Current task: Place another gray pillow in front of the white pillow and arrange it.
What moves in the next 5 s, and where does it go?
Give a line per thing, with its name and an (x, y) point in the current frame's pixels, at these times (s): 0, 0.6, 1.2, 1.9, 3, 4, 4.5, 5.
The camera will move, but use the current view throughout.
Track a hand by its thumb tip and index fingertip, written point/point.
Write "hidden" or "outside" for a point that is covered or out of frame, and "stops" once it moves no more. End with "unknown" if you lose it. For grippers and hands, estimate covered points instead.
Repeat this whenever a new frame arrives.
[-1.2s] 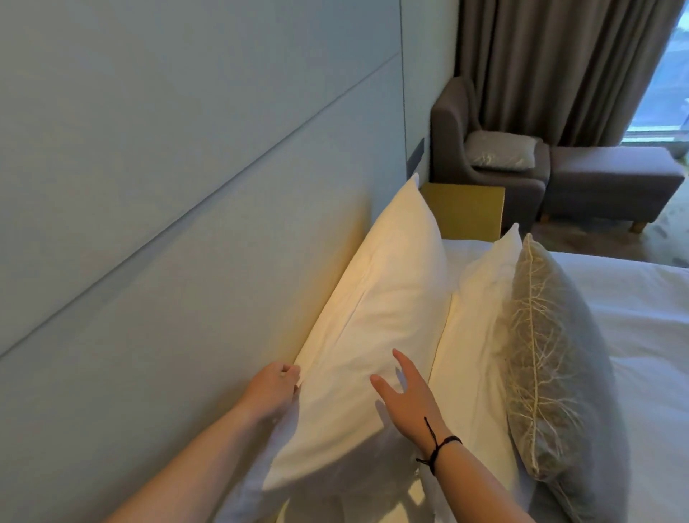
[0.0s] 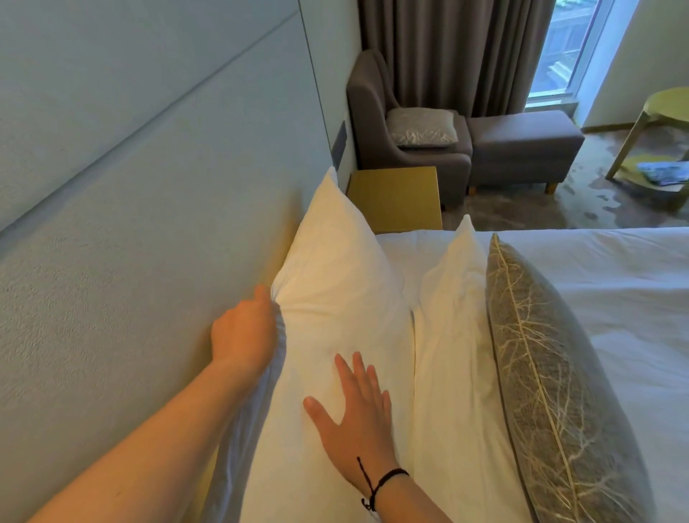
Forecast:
large white pillow: (328, 372) (328, 378) (326, 370) (324, 380) (333, 357) (294, 369) stops
white pillow: (458, 388) (458, 388) (458, 388) (458, 388) (458, 388) (449, 417) (447, 437) (448, 439)
left hand: (266, 304)/(262, 307) (242, 514)/(254, 468) outside outside (280, 256)/(285, 252) outside outside outside
right hand: (311, 397)/(342, 353) (265, 457)/(268, 401) outside outside/(233, 474) (341, 372)/(360, 336) outside outside outside

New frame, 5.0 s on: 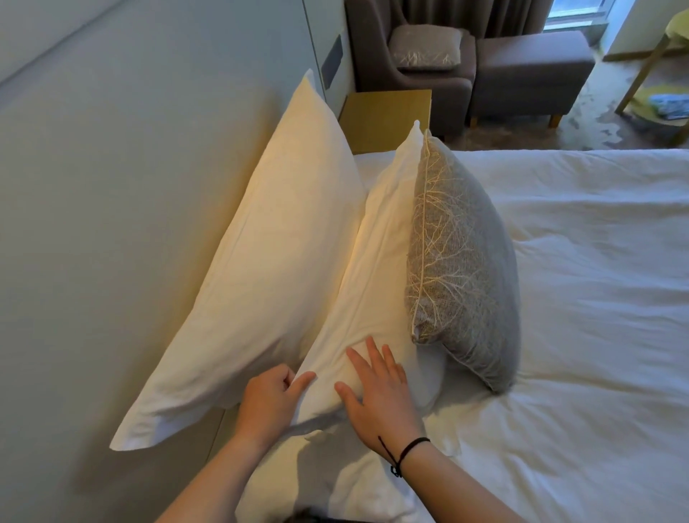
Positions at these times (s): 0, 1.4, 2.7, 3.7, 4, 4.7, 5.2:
white pillow: (375, 280) (376, 280) (370, 260) (356, 222) (356, 222) (359, 271) (355, 281)
gray pillow with branch pattern: (461, 259) (451, 267) (447, 268) (406, 263) (417, 268) (428, 234) (423, 244)
left hand: (312, 371)/(289, 398) (370, 177)/(370, 166) (398, 132)/(392, 120) (374, 212)/(377, 192) (403, 221)/(396, 201) (341, 387)/(322, 378) (303, 402)/(280, 418)
right hand: (340, 382)/(349, 346) (440, 213)/(462, 205) (447, 227)/(456, 213) (439, 242)/(443, 251) (458, 252)/(465, 262) (372, 271)/(407, 230) (367, 284)/(396, 239)

